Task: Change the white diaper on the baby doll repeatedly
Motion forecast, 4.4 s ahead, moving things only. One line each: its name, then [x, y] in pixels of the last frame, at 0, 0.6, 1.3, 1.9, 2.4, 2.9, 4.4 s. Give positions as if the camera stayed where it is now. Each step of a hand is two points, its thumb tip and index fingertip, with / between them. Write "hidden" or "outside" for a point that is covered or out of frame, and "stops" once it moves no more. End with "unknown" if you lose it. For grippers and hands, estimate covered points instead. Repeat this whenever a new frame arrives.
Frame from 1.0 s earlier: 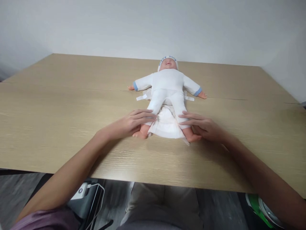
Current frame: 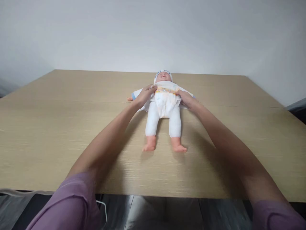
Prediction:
white diaper with orange print: [165, 102] [164, 119] [165, 122] [165, 121] [163, 119] [163, 122] [166, 120]
left hand: [160, 85]/[157, 91] [151, 105]/[149, 102] [183, 118]/[179, 108] [179, 120]/[178, 105] [145, 118]/[144, 111] [141, 119]/[132, 124] [160, 149]/[158, 148]
right hand: [173, 91]/[174, 96] [185, 114]/[185, 115] [189, 121]/[195, 125] [177, 112]/[176, 110] [180, 123]/[173, 111] [150, 113]/[152, 109] [171, 148]/[167, 148]

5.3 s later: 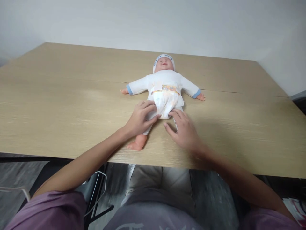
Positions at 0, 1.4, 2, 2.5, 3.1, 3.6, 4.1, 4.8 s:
baby doll in white outfit: [165, 93] [165, 93] [165, 93] [165, 94] [180, 123] outside outside outside
white diaper with orange print: [165, 102] [165, 103] [166, 102] [167, 103] [187, 129] outside outside outside
left hand: [160, 116]/[157, 116] [161, 110]/[159, 111] [157, 113]/[154, 108] [147, 90]/[141, 81] [145, 118]/[130, 115] outside outside outside
right hand: [166, 124]/[166, 118] [171, 113]/[173, 116] [181, 118]/[178, 114] [183, 92]/[188, 82] [190, 104]/[191, 99] [192, 212]/[186, 199] [192, 228]/[188, 219] [198, 209]/[197, 209]

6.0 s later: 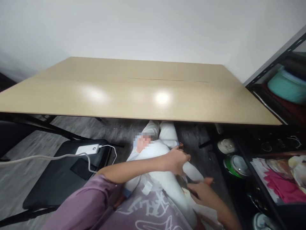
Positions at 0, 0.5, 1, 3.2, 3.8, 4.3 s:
baby doll in white outfit: [164, 165] [159, 164] [157, 171] [156, 171] stops
white diaper with orange print: hidden hidden [179, 143] [168, 133] [169, 134] [170, 138]
left hand: [184, 177]/[188, 164] [178, 172]/[180, 158] [179, 195]/[183, 182] [176, 193]/[181, 181] [179, 193]/[181, 182] [179, 193]/[182, 182]

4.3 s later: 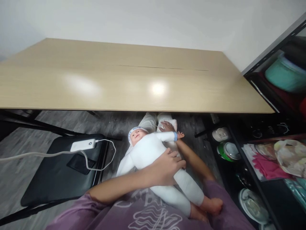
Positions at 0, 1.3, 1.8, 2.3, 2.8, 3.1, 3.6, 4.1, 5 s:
baby doll in white outfit: [156, 161] [157, 161] [157, 162] [151, 167] [164, 131] [161, 114] [154, 94] [154, 72] [153, 60]
white diaper with orange print: [168, 129] [168, 131] [170, 151] stops
left hand: [180, 180]/[182, 170] [180, 179]/[183, 170] [184, 182]/[185, 174] [123, 165]/[120, 158] [138, 127]/[133, 116] [140, 107]/[137, 99] [134, 87]/[127, 86] [136, 68]/[129, 59] [135, 65]/[133, 60]
right hand: [159, 129]/[160, 124] [167, 126]/[168, 122] [173, 135]/[169, 130] [158, 137]/[153, 131] [181, 113]/[180, 109] [179, 103]/[181, 100] [172, 87]/[176, 88] [171, 70]/[172, 66] [170, 70]/[174, 59]

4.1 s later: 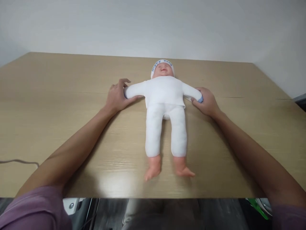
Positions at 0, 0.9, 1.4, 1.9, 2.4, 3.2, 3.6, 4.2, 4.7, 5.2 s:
baby doll in white outfit: [165, 101] [165, 89] [165, 89] [165, 89] [165, 89] [165, 89] [165, 89] [165, 89] [166, 87] [163, 87]
white diaper with orange print: [183, 200] [183, 200] [180, 194] [180, 191] [170, 196] [167, 189] [166, 184] [166, 179] [166, 182] [166, 162]
left hand: [140, 98]/[130, 84] [139, 108]/[135, 96] [179, 206]/[173, 206] outside outside [165, 228]/[159, 208] [141, 226]/[147, 217] [158, 133]/[184, 136] [191, 126]/[196, 109] [200, 98]/[194, 75]
right hand: [191, 100]/[192, 92] [195, 107]/[200, 90] [206, 208]/[203, 203] outside/[201, 222] outside [176, 212]/[173, 197] [155, 187]/[154, 158] [156, 187]/[153, 160] [161, 168]/[154, 145] [159, 123]/[158, 111]

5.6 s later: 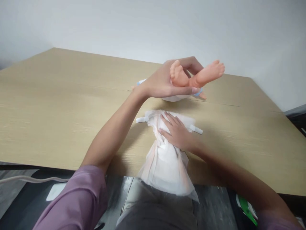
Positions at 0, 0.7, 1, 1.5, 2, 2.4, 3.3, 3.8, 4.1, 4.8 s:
white diaper with orange print: [167, 148] [167, 127] [167, 118] [168, 121] [168, 121] [168, 121] [171, 112] [171, 94] [171, 104] [172, 113]
left hand: [203, 93]/[202, 79] [202, 88]/[200, 75] [195, 98]/[195, 84] [174, 122]/[181, 108] [145, 127]/[158, 123] [146, 126]/[159, 125] [161, 105]/[161, 106] [168, 78]/[165, 81] [167, 88]/[163, 93] [181, 94]/[178, 93]

